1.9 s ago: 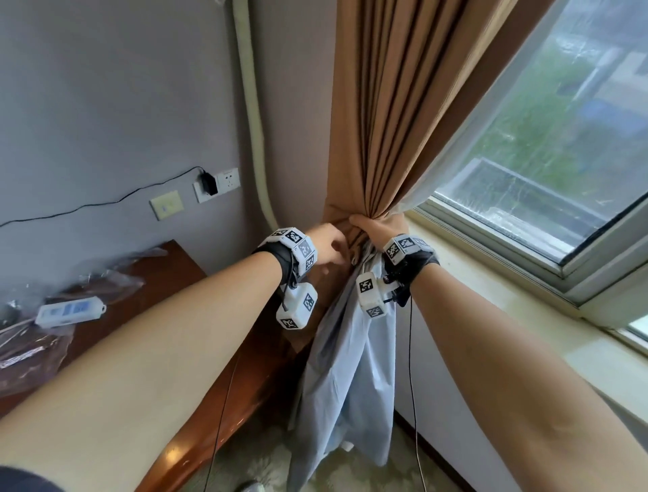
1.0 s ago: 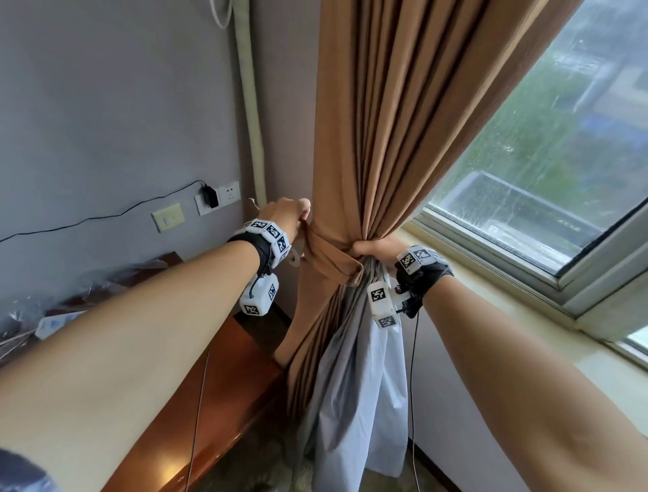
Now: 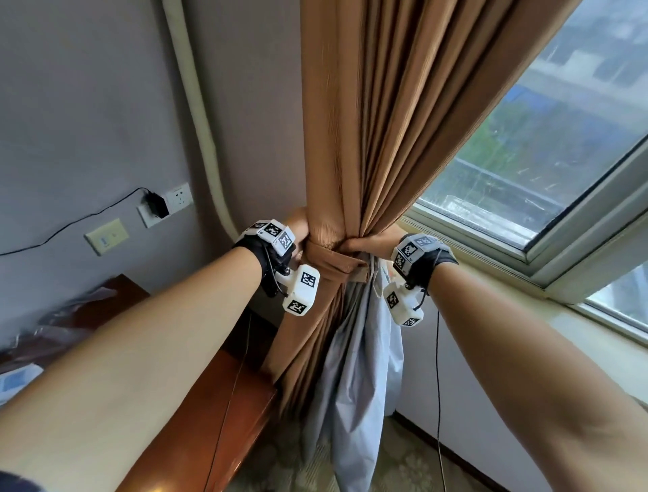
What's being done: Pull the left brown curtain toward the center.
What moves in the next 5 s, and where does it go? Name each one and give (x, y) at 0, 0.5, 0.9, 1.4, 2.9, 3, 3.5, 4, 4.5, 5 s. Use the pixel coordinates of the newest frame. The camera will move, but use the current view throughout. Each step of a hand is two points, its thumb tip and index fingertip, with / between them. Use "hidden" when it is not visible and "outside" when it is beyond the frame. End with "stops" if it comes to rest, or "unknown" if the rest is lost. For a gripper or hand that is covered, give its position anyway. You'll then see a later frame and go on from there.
brown curtain with gray lining: (356, 203) (367, 201) (372, 218) (363, 216) (390, 191) (391, 192) (396, 194) (391, 190) stops
brown fabric tieback: (334, 264) (345, 266) (361, 284) (383, 282) (396, 268) (396, 269) (401, 267) (393, 260) stops
left hand: (313, 225)/(321, 224) (382, 241)/(341, 201) (406, 250)/(346, 215) (385, 243)/(332, 215) (384, 268)/(391, 257) (389, 273)/(385, 256) (400, 260)/(380, 263) (396, 245)/(379, 254) (393, 259)/(379, 258) (387, 253)/(375, 256)
right hand: (343, 248)/(344, 223) (348, 247)/(362, 233) (361, 276)/(355, 273) (403, 300)/(371, 264) (392, 263)/(400, 262) (391, 260)/(401, 262) (418, 282)/(408, 268) (401, 251)/(419, 255) (396, 244)/(407, 241) (392, 256)/(401, 241)

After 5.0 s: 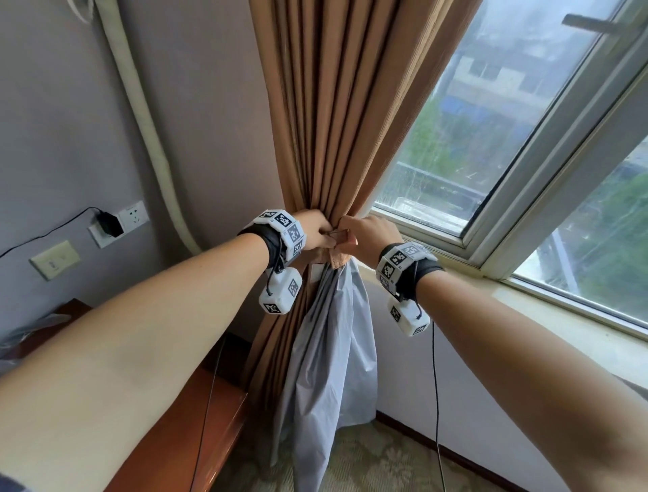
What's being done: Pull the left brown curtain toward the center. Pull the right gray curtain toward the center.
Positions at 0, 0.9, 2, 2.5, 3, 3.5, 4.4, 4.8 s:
left hand: (333, 244)/(321, 246) (338, 231)/(336, 242) outside outside outside outside outside outside
right hand: (337, 245)/(345, 232) (357, 221)/(355, 226) outside outside unknown

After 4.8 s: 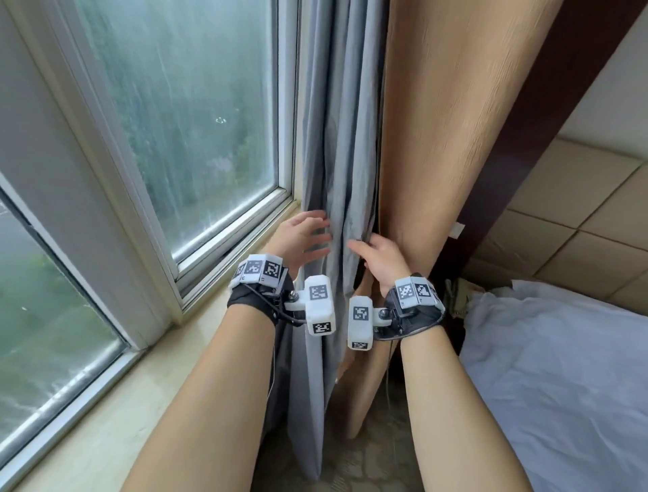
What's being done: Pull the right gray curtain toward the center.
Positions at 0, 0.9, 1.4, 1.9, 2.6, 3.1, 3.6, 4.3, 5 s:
gray curtain: (342, 198) (343, 206) (360, 208) (356, 201) (357, 210) (357, 213) (371, 217) (369, 219) (359, 221)
left hand: (322, 223)/(326, 215) (348, 250)/(369, 247) (355, 252)/(342, 233) (341, 250)/(334, 254) (342, 249)/(334, 245) (341, 255)/(357, 251) (352, 249)/(349, 253) (333, 249)/(322, 226) (348, 246)/(340, 259)
right hand: (348, 240)/(348, 235) (348, 260)/(355, 239) (370, 274)/(361, 263) (368, 258)/(368, 250) (360, 267)/(360, 256) (339, 268)/(349, 248) (371, 276)/(370, 267) (358, 282)/(360, 277) (368, 257)/(371, 244)

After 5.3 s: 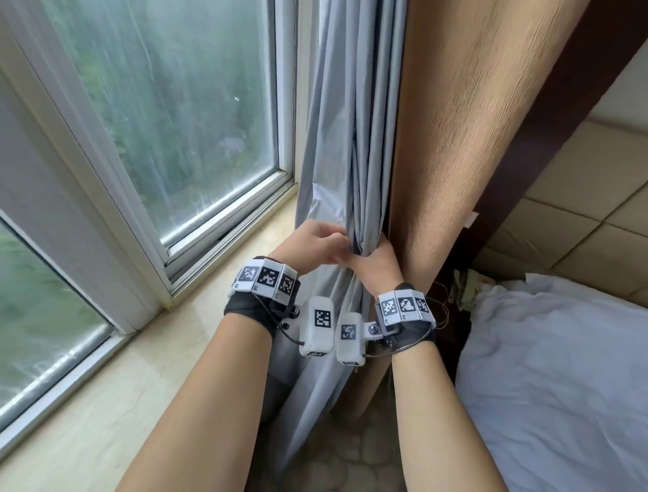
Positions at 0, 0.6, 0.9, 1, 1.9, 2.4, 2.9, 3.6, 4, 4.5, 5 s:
gray curtain: (352, 203) (378, 196) (371, 200) (371, 200) (366, 189) (386, 202) (389, 203) (392, 207) (400, 209) (388, 198) (394, 204)
left hand: (343, 240)/(353, 249) (352, 233)/(351, 234) (363, 245)/(377, 243) (359, 247)/(385, 243) (346, 238)/(360, 246) (359, 229)/(354, 215) (357, 232)/(361, 234) (375, 226)/(367, 207) (364, 225)/(359, 232) (365, 230)/(373, 241) (359, 217)/(361, 221)
right hand: (332, 251)/(347, 230) (382, 244)/(385, 233) (353, 261)/(363, 230) (347, 255)/(359, 230) (338, 251)/(349, 226) (363, 261)/(366, 243) (373, 245)/(386, 234) (379, 260)/(378, 243) (393, 247)/(396, 237) (362, 243)/(372, 230) (371, 251)/(375, 238)

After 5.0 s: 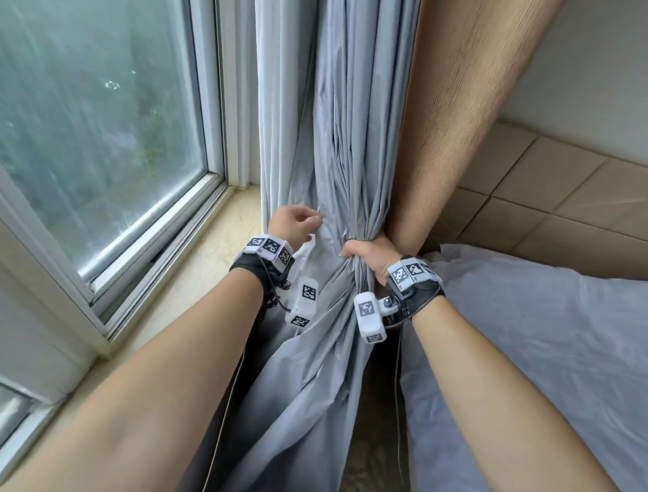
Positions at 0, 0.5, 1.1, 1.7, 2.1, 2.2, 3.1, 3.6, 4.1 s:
gray curtain: (354, 203) (346, 194) (351, 200) (354, 195) (354, 197) (353, 198) (309, 167) (326, 170) (332, 174)
left hand: (320, 219)/(322, 222) (318, 226)/(332, 228) (330, 221)/(323, 208) (328, 225)/(326, 230) (309, 213)/(326, 215) (294, 208)/(309, 208) (282, 190)/(286, 195) (282, 190)/(273, 180) (292, 207)/(295, 217)
right hand: (340, 252)/(340, 238) (329, 238)/(336, 228) (332, 250)/(332, 238) (336, 239)/(343, 228) (322, 233)/(341, 225) (324, 231)/(342, 226) (287, 203)/(298, 194) (301, 211)/(307, 211) (298, 219)/(312, 210)

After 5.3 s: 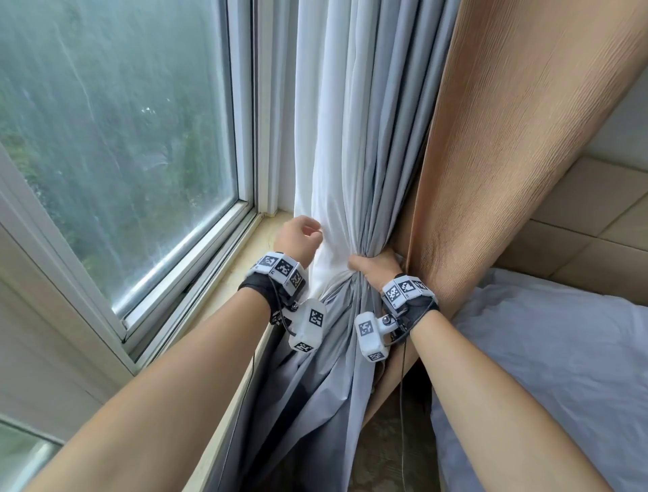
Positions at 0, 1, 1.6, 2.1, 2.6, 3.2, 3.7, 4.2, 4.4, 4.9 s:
gray curtain: (381, 208) (366, 214) (376, 215) (363, 212) (383, 216) (380, 217) (377, 212) (376, 213) (381, 217) (381, 213)
left hand: (316, 236)/(323, 228) (329, 253)/(343, 255) (321, 222)/(310, 228) (327, 245)/(325, 255) (331, 236)/(311, 210) (346, 239)/(334, 211) (335, 243)/(320, 252) (323, 234)/(332, 230) (339, 243)/(326, 224) (335, 247)/(327, 251)
right hand: (350, 261)/(358, 255) (328, 260)/(343, 244) (348, 258)/(355, 252) (329, 258)/(347, 243) (350, 261)/(353, 258) (350, 264)/(348, 259) (350, 248)/(363, 241) (342, 260)/(353, 256) (348, 271)/(349, 267) (359, 255)/(370, 247)

